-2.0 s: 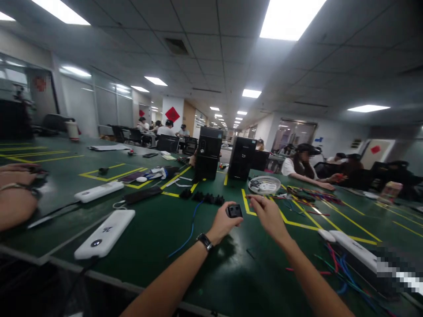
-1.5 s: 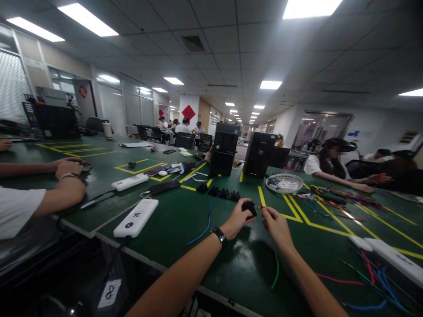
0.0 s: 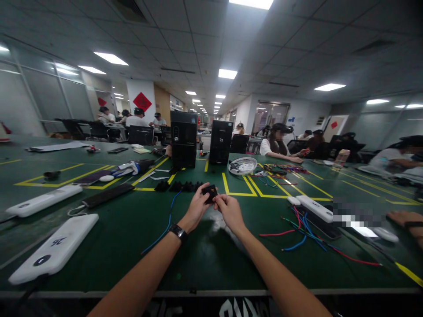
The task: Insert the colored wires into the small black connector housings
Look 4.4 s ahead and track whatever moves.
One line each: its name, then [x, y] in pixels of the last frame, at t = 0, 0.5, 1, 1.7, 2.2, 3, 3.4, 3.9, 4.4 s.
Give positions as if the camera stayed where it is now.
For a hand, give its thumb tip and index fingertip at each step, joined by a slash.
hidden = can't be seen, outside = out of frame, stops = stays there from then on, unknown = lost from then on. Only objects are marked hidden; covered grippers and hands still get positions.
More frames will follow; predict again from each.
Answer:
black connector housing: [210, 193] [209, 194] [208, 193] [212, 198] [212, 200] [216, 204] stops
green wire with yellow tip: hidden hidden [239, 218] [230, 228] [230, 235] [235, 239] stops
left hand: [210, 192]/[209, 184] [210, 192]/[208, 184] [213, 193]/[211, 185] [214, 193]/[212, 186] [214, 195]/[211, 186] [218, 198]/[216, 189] [218, 198]/[216, 189] [216, 196]/[214, 184] [216, 197]/[216, 190]
right hand: [216, 197]/[213, 203] [217, 196]/[216, 198] [215, 199]/[215, 202] [297, 208]/[296, 203] unknown

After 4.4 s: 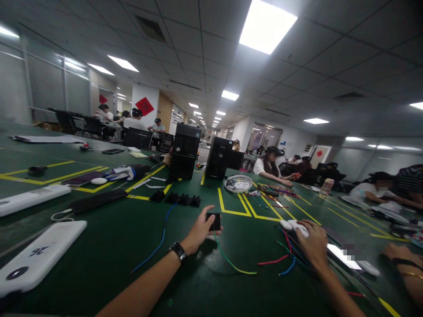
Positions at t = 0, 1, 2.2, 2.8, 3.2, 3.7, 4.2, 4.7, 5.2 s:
black connector housing: [213, 222] [210, 217] [210, 219] [209, 217] stops
green wire with yellow tip: [231, 262] [252, 256] [246, 242] [245, 241] [244, 241] [240, 234] stops
left hand: [216, 214]/[215, 207] [213, 213]/[207, 201] [209, 209]/[211, 209] [212, 210]/[209, 207] [208, 205]/[209, 206] [201, 206]/[201, 203] stops
right hand: [297, 227]/[295, 223] [213, 232]/[213, 238] [219, 224]/[217, 220] [217, 228]/[213, 218] [216, 225]/[213, 225] [211, 221]/[208, 230] stops

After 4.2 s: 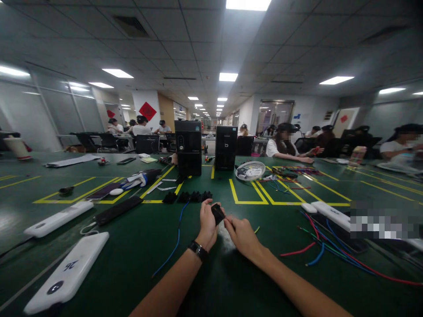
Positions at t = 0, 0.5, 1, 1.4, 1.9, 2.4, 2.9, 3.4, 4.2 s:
black connector housing: [217, 213] [215, 212] [217, 213] [213, 213] [220, 220] [223, 198] [218, 197] [218, 197] [233, 197]
black connector housing: [170, 197] [170, 197] [170, 197] [170, 197] [170, 197] [170, 197] [170, 197] [170, 197] [198, 196]
black connector housing: [184, 197] [184, 197] [184, 197] [184, 197] [184, 197] [184, 197] [184, 197] [184, 197] [207, 196]
black connector housing: [196, 197] [196, 197] [196, 197] [196, 197] [196, 197] [196, 197] [196, 197] [196, 197] [215, 196]
black connector housing: [207, 195] [207, 195] [207, 195] [207, 195] [207, 195] [207, 195] [207, 195] [207, 195] [224, 196]
green wire with yellow tip: [256, 231] [255, 229] [254, 230] [258, 232] [258, 224] [238, 207] [229, 193] [154, 237] hidden
long blue wire: [178, 239] [178, 239] [178, 239] [178, 239] [178, 239] [181, 208] [158, 241] [124, 256] [133, 243]
left hand: [213, 204]/[210, 200] [213, 204]/[210, 199] [212, 204]/[210, 200] [208, 204]/[208, 201] [214, 202]/[219, 205] [187, 222]/[196, 215] [162, 240]/[176, 227] [134, 237]/[146, 226] [197, 200]/[199, 193]
right hand: [223, 221]/[221, 228] [226, 218]/[223, 227] [224, 219]/[222, 229] [229, 216]/[226, 222] [222, 229]/[222, 211] [223, 201]/[226, 196] [228, 192]/[226, 198] [170, 207]/[172, 211] [231, 206]/[231, 199]

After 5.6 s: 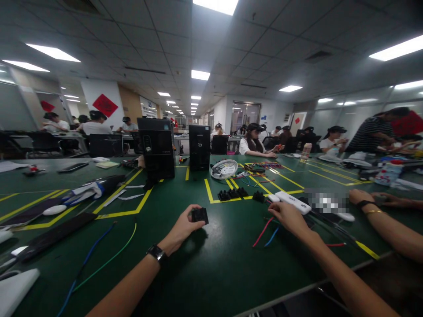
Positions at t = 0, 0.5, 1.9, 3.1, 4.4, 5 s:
black connector housing: [200, 216] [195, 212] [186, 205] [189, 205] [190, 204] [185, 210]
short blue wire: [286, 220] [262, 180] [208, 241] [196, 221] [195, 218] [189, 221]
left hand: [205, 221]/[202, 209] [202, 218]/[196, 205] [188, 210]/[184, 197] [192, 214]/[188, 197] [194, 207]/[187, 193] [181, 198]/[188, 199]
right hand: [270, 210]/[270, 211] [268, 166]/[273, 171] [196, 209]/[197, 207] [193, 213]/[197, 215] [190, 215]/[192, 222] [187, 219]/[189, 229]

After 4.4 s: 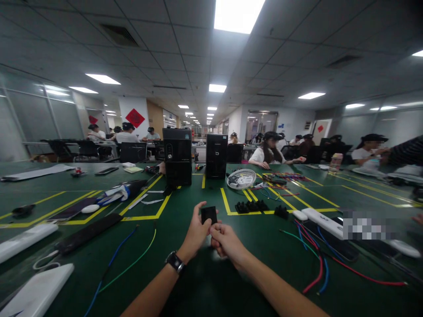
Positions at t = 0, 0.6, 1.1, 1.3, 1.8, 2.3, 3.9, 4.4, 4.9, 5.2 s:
black connector housing: [209, 216] [204, 221] [204, 220] [202, 221] [203, 221] [198, 226] [173, 213] stops
black connector housing: [241, 208] [241, 208] [241, 208] [241, 208] [241, 208] [241, 208] [241, 208] [238, 213] [229, 228] [224, 229]
short blue wire: [214, 232] [209, 234] [207, 232] [204, 235] [205, 234] [212, 220] [162, 259] stops
red wire: [321, 268] [321, 268] [321, 268] [321, 268] [321, 268] [321, 268] [321, 268] [316, 261] [308, 268] [319, 291]
left hand: [213, 219]/[206, 203] [200, 208]/[206, 210] [200, 210]/[203, 207] [199, 211]/[203, 207] [200, 209]/[203, 205] [197, 211]/[199, 212] [236, 209]/[231, 197] [244, 219]/[239, 208] [238, 239]/[226, 220] [229, 234]/[222, 219]
right hand: [209, 228]/[211, 235] [207, 232]/[208, 244] [207, 233]/[208, 242] [203, 235]/[204, 247] [202, 235]/[203, 247] [212, 224]/[211, 234] [296, 268]/[277, 265] [314, 253]/[313, 260] [293, 239]/[290, 236] [258, 228]/[258, 228]

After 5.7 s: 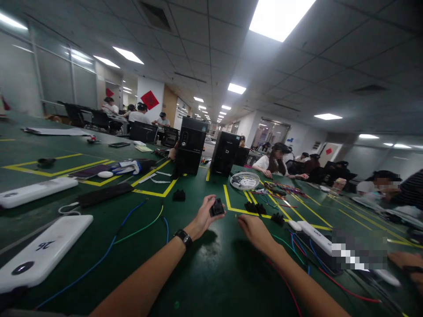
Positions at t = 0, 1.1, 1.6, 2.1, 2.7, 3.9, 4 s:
red wire: [278, 271] [264, 246] [265, 249] [266, 250] [265, 253] [258, 250] [258, 253]
left hand: [214, 198]/[215, 197] [224, 214]/[224, 200] [222, 216]/[227, 200] [225, 213]/[224, 197] [216, 198]/[219, 204] [215, 199]/[213, 197] [213, 199]/[212, 196]
right hand: [239, 221]/[239, 227] [222, 215]/[220, 223] [219, 218]/[222, 231] [221, 218]/[223, 228] [218, 222]/[215, 230] [217, 218]/[217, 230] [216, 218]/[216, 230]

